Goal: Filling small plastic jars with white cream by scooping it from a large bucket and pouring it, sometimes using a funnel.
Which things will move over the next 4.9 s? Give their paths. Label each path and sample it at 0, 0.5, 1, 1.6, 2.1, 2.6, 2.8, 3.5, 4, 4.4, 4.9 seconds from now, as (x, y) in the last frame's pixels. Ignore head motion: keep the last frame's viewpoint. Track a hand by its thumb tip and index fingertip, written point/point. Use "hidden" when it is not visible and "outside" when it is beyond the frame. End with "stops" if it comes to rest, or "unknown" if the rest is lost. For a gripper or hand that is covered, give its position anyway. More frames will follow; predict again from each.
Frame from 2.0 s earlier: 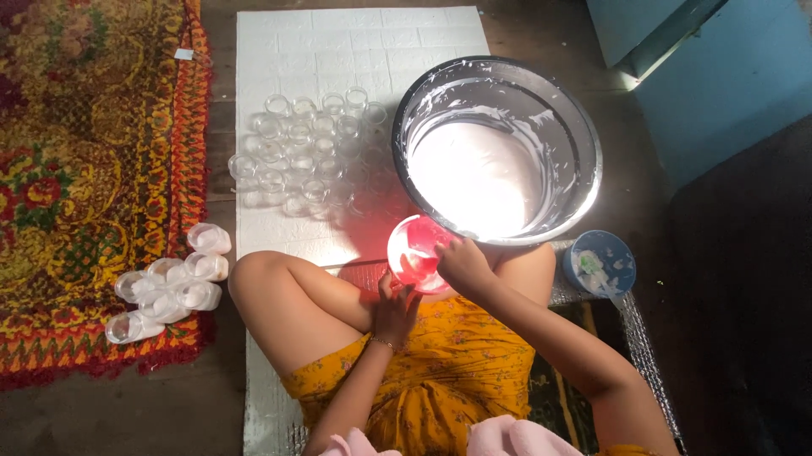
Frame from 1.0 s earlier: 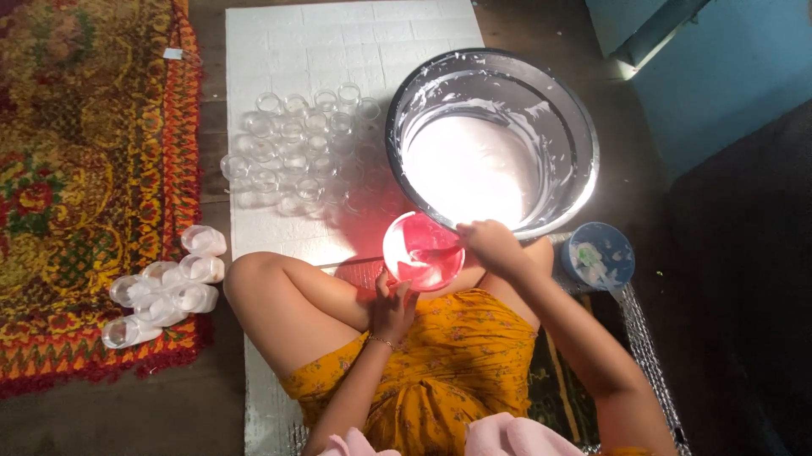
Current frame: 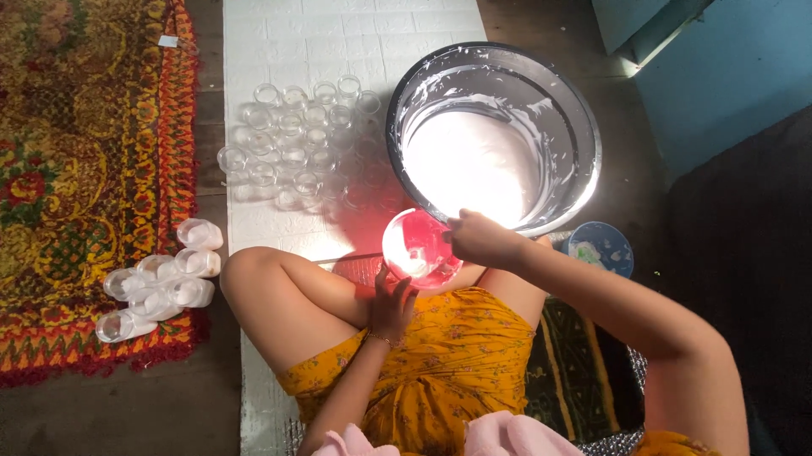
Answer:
red plastic spoon: (435, 247) (424, 246) (422, 247) (442, 260) (441, 276) (442, 267) (431, 263) (429, 244) (421, 257) (422, 261) (425, 238)
right hand: (458, 239)/(466, 245) (446, 233)/(456, 238) (440, 228)/(441, 236) (486, 292)/(472, 261) (481, 277)/(484, 264) (492, 254)/(489, 250) (465, 252)/(465, 254) (456, 274)/(452, 260) (450, 281)/(446, 268) (450, 286)/(447, 278) (456, 258)/(449, 255)

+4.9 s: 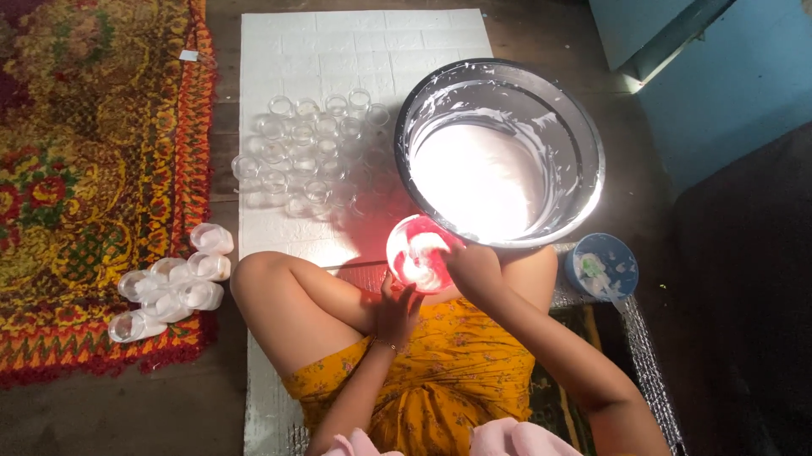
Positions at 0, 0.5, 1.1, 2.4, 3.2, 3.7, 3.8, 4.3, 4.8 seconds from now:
red plastic spoon: (431, 244) (422, 241) (422, 253) (431, 243) (427, 229) (416, 240) (420, 252) (419, 243) (423, 229)
right hand: (461, 265)/(454, 262) (446, 244)/(441, 247) (447, 248)/(450, 256) (458, 269)/(452, 261) (453, 251)/(445, 246) (441, 246)/(439, 250) (448, 251)/(448, 256) (443, 240)/(444, 247) (446, 237)/(448, 242)

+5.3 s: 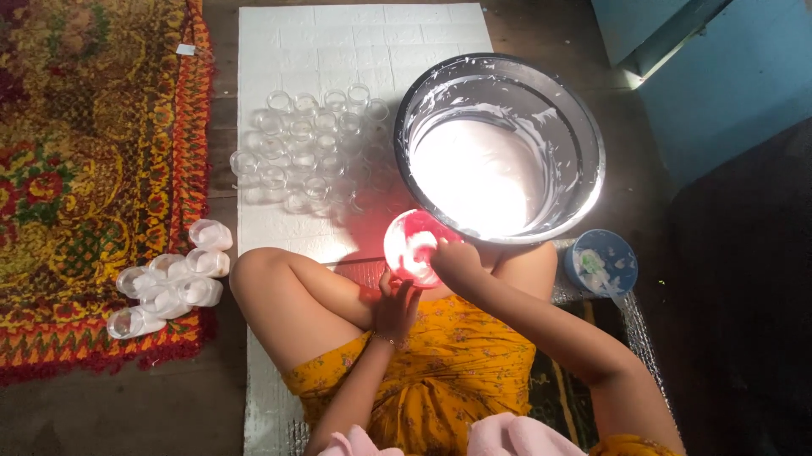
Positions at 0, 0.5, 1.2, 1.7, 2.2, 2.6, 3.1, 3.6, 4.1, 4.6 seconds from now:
red plastic spoon: (424, 244) (442, 272) (441, 271) (418, 271) (437, 247) (419, 235) (419, 239) (421, 240) (427, 234) (448, 255)
left hand: (421, 291)/(412, 282) (389, 257)/(379, 244) (413, 277)/(392, 245) (406, 280)/(382, 252) (408, 280)/(379, 259) (410, 278)/(383, 253) (412, 276)/(383, 253) (410, 275)/(387, 252) (410, 274)/(385, 251) (387, 238)/(378, 223)
right hand: (447, 261)/(443, 260) (473, 310)/(462, 280) (478, 292)/(469, 301) (438, 307)/(433, 307) (459, 280)/(463, 274) (433, 264)/(437, 258) (440, 266)/(444, 263) (439, 261)/(444, 262) (445, 262)/(454, 260) (470, 285)/(471, 275)

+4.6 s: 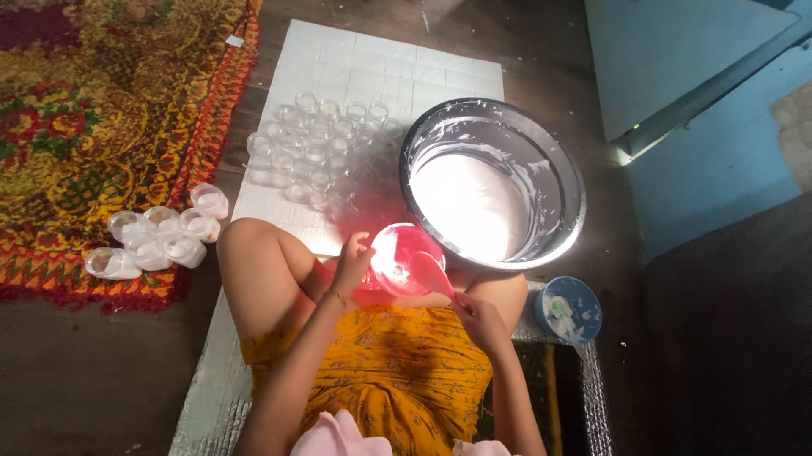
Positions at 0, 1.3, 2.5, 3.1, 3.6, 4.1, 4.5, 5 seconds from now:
red plastic spoon: (433, 275) (418, 266) (415, 253) (406, 258) (405, 259) (405, 263) (396, 268) (454, 225)
left hand: (377, 251)/(371, 236) (400, 296)/(372, 274) stops
right hand: (449, 306)/(451, 299) (429, 290)/(424, 291) (427, 281)/(423, 281) (417, 280)/(414, 285) (417, 281)/(411, 284) (416, 285)/(409, 287) (410, 291)/(407, 285) (472, 278)/(468, 256)

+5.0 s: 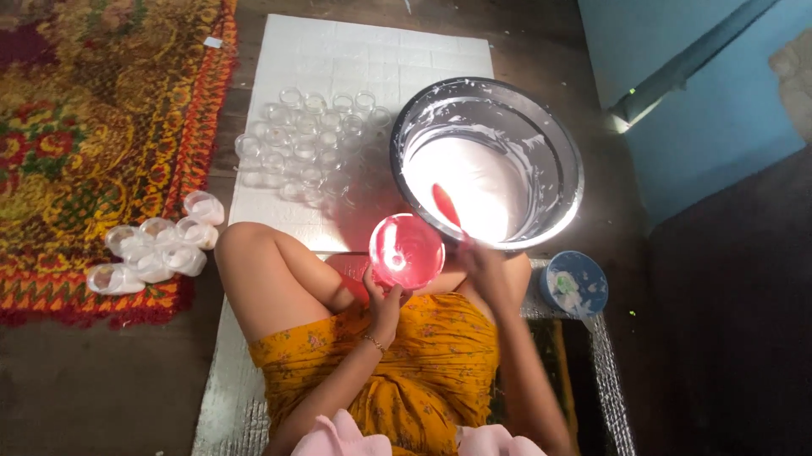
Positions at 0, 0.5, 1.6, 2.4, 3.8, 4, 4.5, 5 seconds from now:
red plastic spoon: (448, 209) (490, 227) (418, 239) (411, 265) (409, 236) (415, 265) (412, 239) (408, 236)
left hand: (403, 285)/(374, 265) (404, 291)/(370, 268) (405, 291)/(374, 272) (402, 287)/(375, 268) (386, 277)/(376, 249) (387, 280)/(377, 250) (389, 278)/(378, 250) (384, 274)/(375, 247)
right hand: (469, 261)/(464, 239) (506, 240)/(511, 241) (444, 264)/(440, 256) (440, 291)/(434, 278) (433, 248)/(428, 249) (448, 268)/(445, 272) (440, 264)/(433, 259) (435, 253)/(433, 257)

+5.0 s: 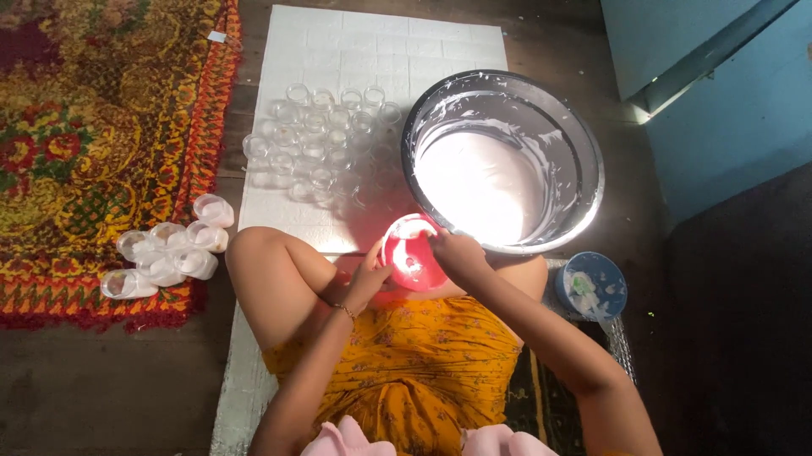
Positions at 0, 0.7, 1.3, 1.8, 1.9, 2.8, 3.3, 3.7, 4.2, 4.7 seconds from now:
red plastic spoon: (416, 231) (415, 235) (409, 261) (413, 263) (404, 268) (432, 234) (424, 234) (417, 238) (416, 261) (415, 247)
left hand: (392, 270)/(383, 242) (393, 265)/(392, 237) (388, 263)/(387, 236) (390, 263)/(387, 236) (390, 262)/(389, 235) (413, 290)/(380, 268) (412, 286)/(381, 265) stops
right hand: (444, 248)/(442, 252) (442, 246)/(441, 250) (434, 254)/(435, 260) (428, 257)/(441, 259) (420, 262)/(436, 262) (461, 277)/(451, 243) (454, 271)/(445, 258) (446, 265)/(440, 261) (445, 274)/(443, 275) (442, 254)/(440, 261)

